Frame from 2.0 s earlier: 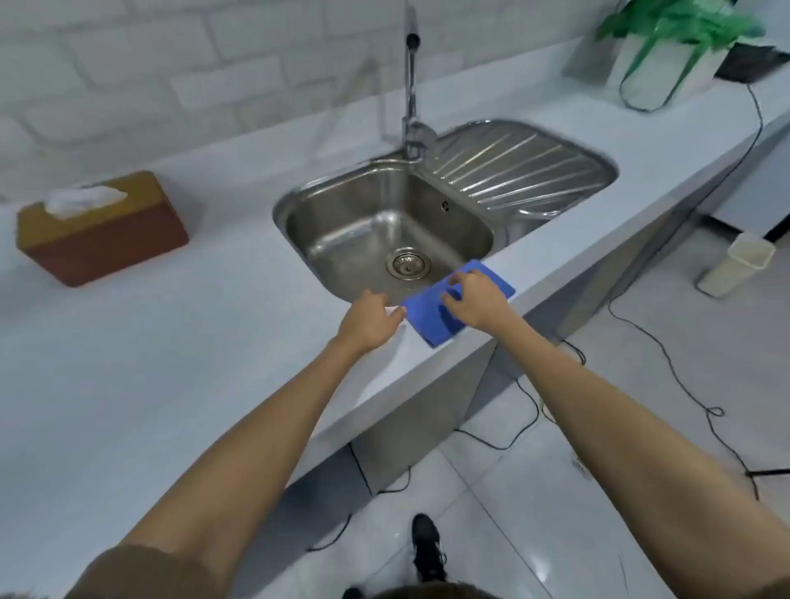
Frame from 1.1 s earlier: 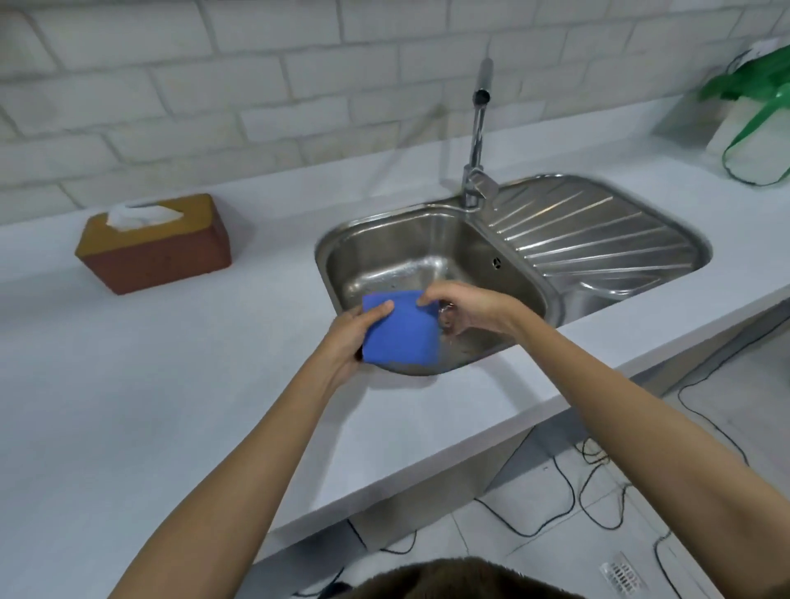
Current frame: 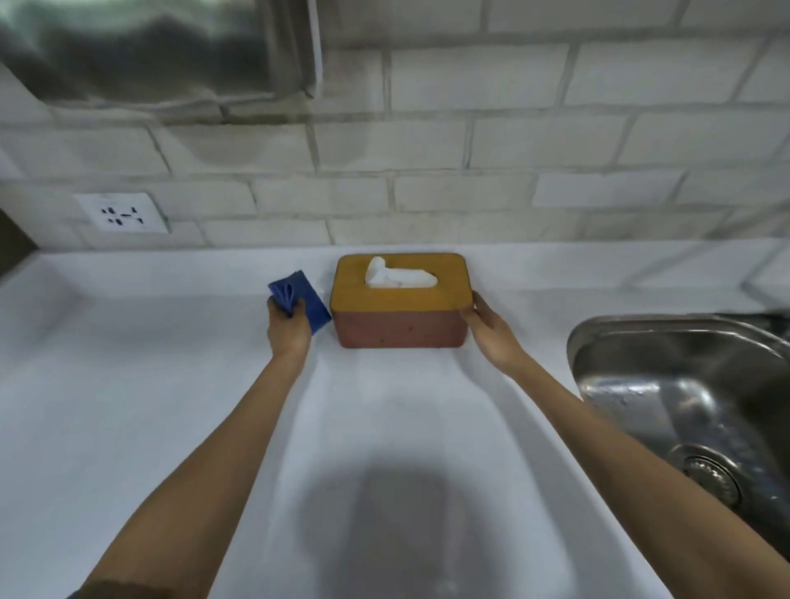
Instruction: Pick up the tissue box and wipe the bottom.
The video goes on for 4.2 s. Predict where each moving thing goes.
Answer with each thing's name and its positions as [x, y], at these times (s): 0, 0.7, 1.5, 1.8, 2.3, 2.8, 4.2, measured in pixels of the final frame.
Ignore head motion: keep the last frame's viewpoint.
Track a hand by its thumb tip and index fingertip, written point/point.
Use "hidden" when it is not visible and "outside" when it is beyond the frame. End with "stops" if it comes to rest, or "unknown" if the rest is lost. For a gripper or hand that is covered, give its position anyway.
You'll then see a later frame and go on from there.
blue cloth rag: [300, 301] [318, 341] [306, 358] [307, 354] [321, 386] [336, 381] [359, 413]
red-brown tissue box with yellow lid: [401, 301] [412, 358] [414, 414] [412, 408] [414, 404] [422, 404] [414, 400]
left hand: [299, 303]/[294, 298] [325, 340]/[322, 343] [304, 357]/[311, 383] [306, 345]/[312, 372] [300, 416]/[316, 390] [359, 382]/[315, 343] [387, 440]/[389, 381]
right hand: [461, 301]/[467, 287] [480, 361]/[474, 349] [507, 383]/[496, 367] [476, 498]/[496, 359] [481, 463]/[490, 356] [481, 465]/[489, 373] [481, 458]/[486, 373]

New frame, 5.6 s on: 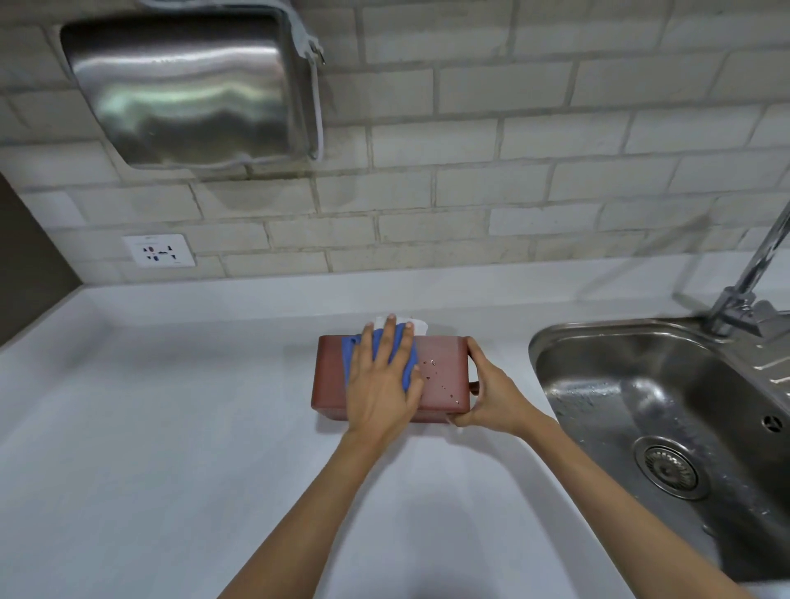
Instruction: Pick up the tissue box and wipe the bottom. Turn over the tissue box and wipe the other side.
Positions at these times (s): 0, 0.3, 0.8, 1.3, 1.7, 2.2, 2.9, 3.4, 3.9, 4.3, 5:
blue cloth rag: [381, 354] [374, 372] [377, 374] [400, 373] [428, 387] [345, 376] [324, 349] [344, 373] [338, 438] [335, 439] [304, 400]
red-brown tissue box with yellow lid: [391, 377] [391, 377] [390, 377] [390, 377] [389, 378] [393, 375] [395, 376] [360, 370] [368, 384] [370, 389] [366, 370]
left hand: [414, 365]/[404, 329] [399, 390]/[392, 357] [404, 394]/[400, 359] [425, 397]/[421, 366] [436, 427]/[448, 382] [378, 392]/[374, 360] [338, 348]/[319, 322] [358, 361]/[324, 347] [343, 391]/[338, 397] [348, 408]/[325, 397] [308, 383]/[310, 386]
right hand: [445, 418]/[450, 343] [445, 419]/[448, 342] [445, 420]/[449, 341] [441, 420]/[450, 338] [445, 418]/[452, 335] [446, 416]/[447, 341] [439, 423]/[449, 343] [387, 424]/[414, 342] [362, 452]/[362, 394] [360, 463]/[362, 416] [412, 326]/[413, 325]

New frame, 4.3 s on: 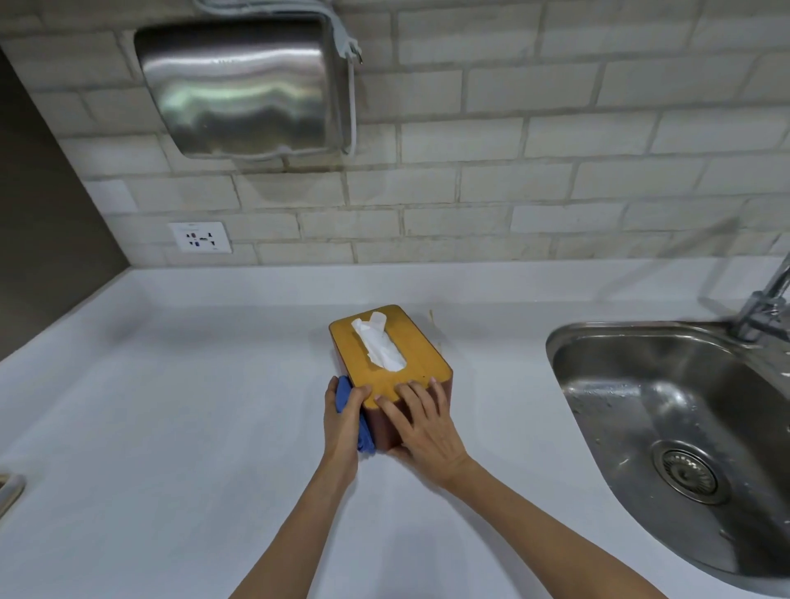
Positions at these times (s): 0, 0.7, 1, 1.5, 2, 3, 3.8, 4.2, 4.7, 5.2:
blue cloth rag: [355, 414] [328, 376] [363, 429] [365, 400] [314, 378] [328, 379] [336, 340] [345, 360] [361, 332] [374, 337]
red-brown tissue box with yellow lid: [390, 371] [387, 353] [387, 353] [383, 347] [386, 356] [411, 369] [410, 357] stops
left hand: [369, 385]/[348, 376] [333, 360]/[334, 364] [353, 397]/[349, 415] [357, 364]/[341, 388] [314, 343]/[317, 363] [346, 341]/[343, 360] [326, 310]/[342, 312] [366, 368]/[358, 338] [386, 345]/[378, 322] [404, 349]/[400, 328]
right hand: [378, 438]/[382, 392] [432, 312]/[434, 312] [413, 286]/[422, 283] [407, 290]/[409, 295] [453, 336]/[444, 340] [477, 327]/[474, 331] [456, 393]/[466, 317] [458, 388]/[463, 325] stops

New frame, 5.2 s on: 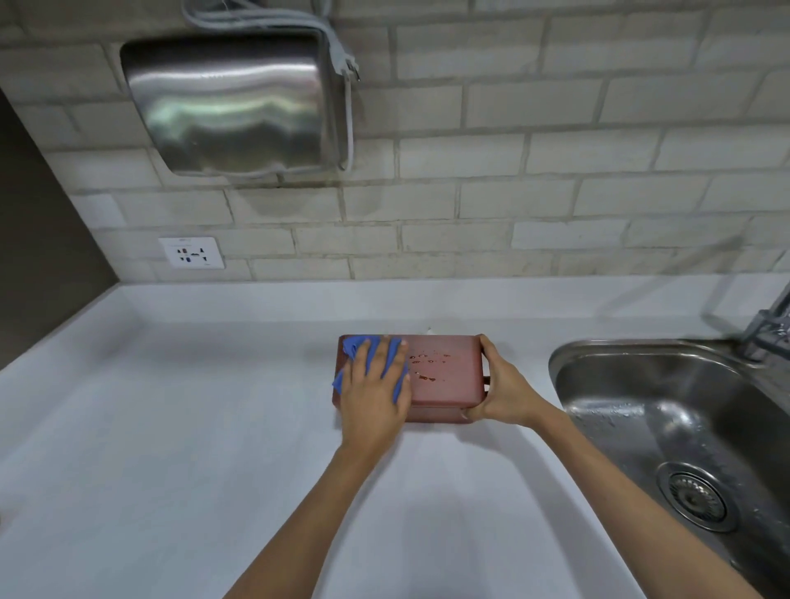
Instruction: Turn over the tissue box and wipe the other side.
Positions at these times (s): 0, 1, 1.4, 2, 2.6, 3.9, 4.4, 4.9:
blue cloth rag: [372, 363] [402, 363] [410, 349] [443, 366] [417, 365] [360, 426] [373, 439] [382, 445]
red-brown tissue box with yellow lid: [410, 377] [408, 377] [408, 376] [408, 378] [406, 379] [384, 388] [381, 385] [383, 381]
left hand: [403, 376]/[399, 353] [433, 383]/[430, 362] [442, 362]/[436, 336] [471, 392]/[469, 372] [440, 386]/[433, 358] [395, 402]/[346, 405] [383, 408]/[361, 403] [377, 420]/[367, 417]
right hand: [462, 416]/[464, 350] [462, 413]/[464, 344] [461, 412]/[469, 340] [460, 416]/[464, 344] [457, 420]/[468, 345] [391, 459]/[413, 401] [426, 381]/[447, 358] [416, 390]/[438, 371]

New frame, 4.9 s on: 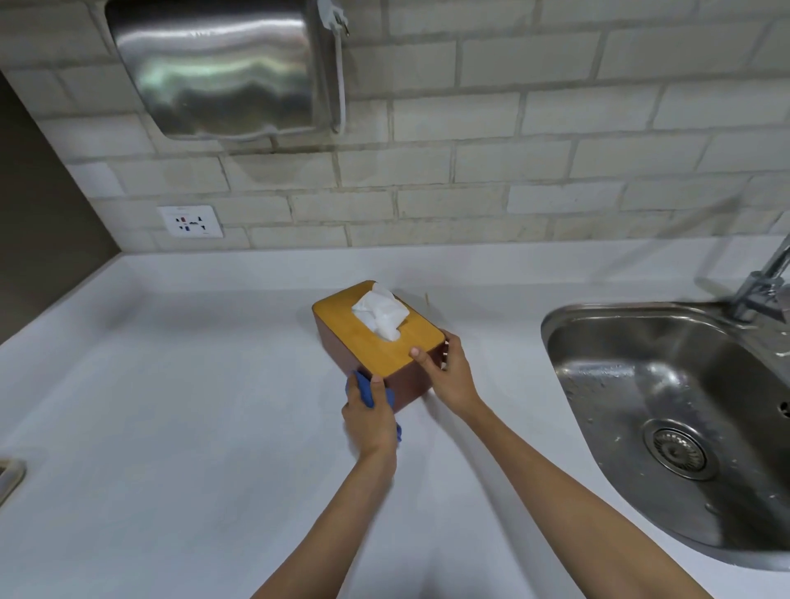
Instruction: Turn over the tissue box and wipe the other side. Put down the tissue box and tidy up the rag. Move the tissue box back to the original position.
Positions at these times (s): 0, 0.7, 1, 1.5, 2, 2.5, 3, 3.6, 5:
blue cloth rag: [378, 399] [399, 446] [462, 422] [515, 440] [573, 496] [698, 471] [724, 467] outside outside
left hand: [373, 376]/[363, 374] [389, 417]/[391, 394] [440, 388]/[438, 341] [482, 418]/[480, 390] [557, 430]/[564, 419] [652, 410]/[646, 415] [650, 402]/[659, 402] outside/[696, 562] [319, 318]/[315, 319]
right hand: [410, 348]/[432, 332] [426, 355]/[438, 346] [467, 377]/[439, 390] [520, 441]/[482, 422] [559, 441]/[542, 449] [649, 420]/[636, 398] [708, 464]/[672, 460] outside [376, 401]/[418, 369]

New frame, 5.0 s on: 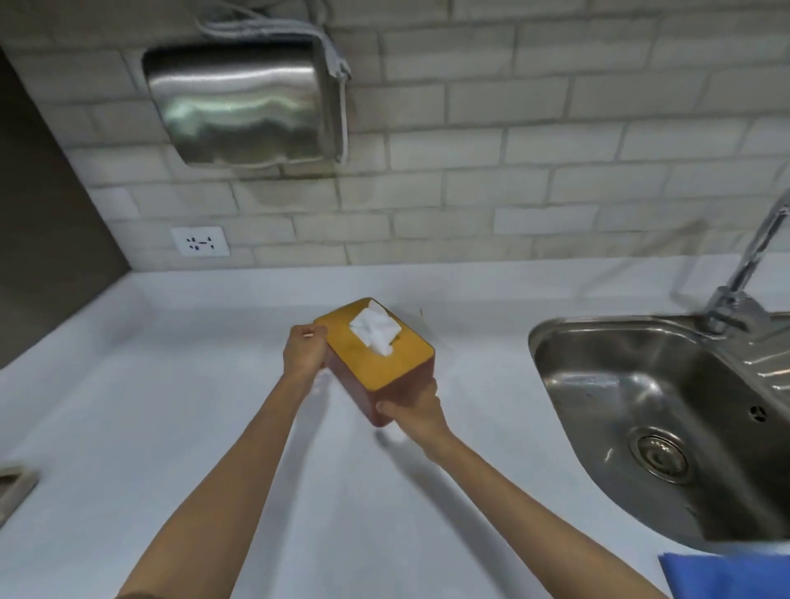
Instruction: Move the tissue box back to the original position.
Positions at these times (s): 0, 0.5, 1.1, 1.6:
red-brown tissue box with yellow lid: [375, 358] [380, 350] [405, 310] [402, 301]
left hand: [322, 327]/[318, 329] [321, 313]/[324, 319] [358, 304]/[359, 317] [363, 294]/[356, 297]
right hand: [374, 403]/[413, 375] [391, 388]/[418, 350] [453, 319]/[452, 305] [447, 310]/[448, 299]

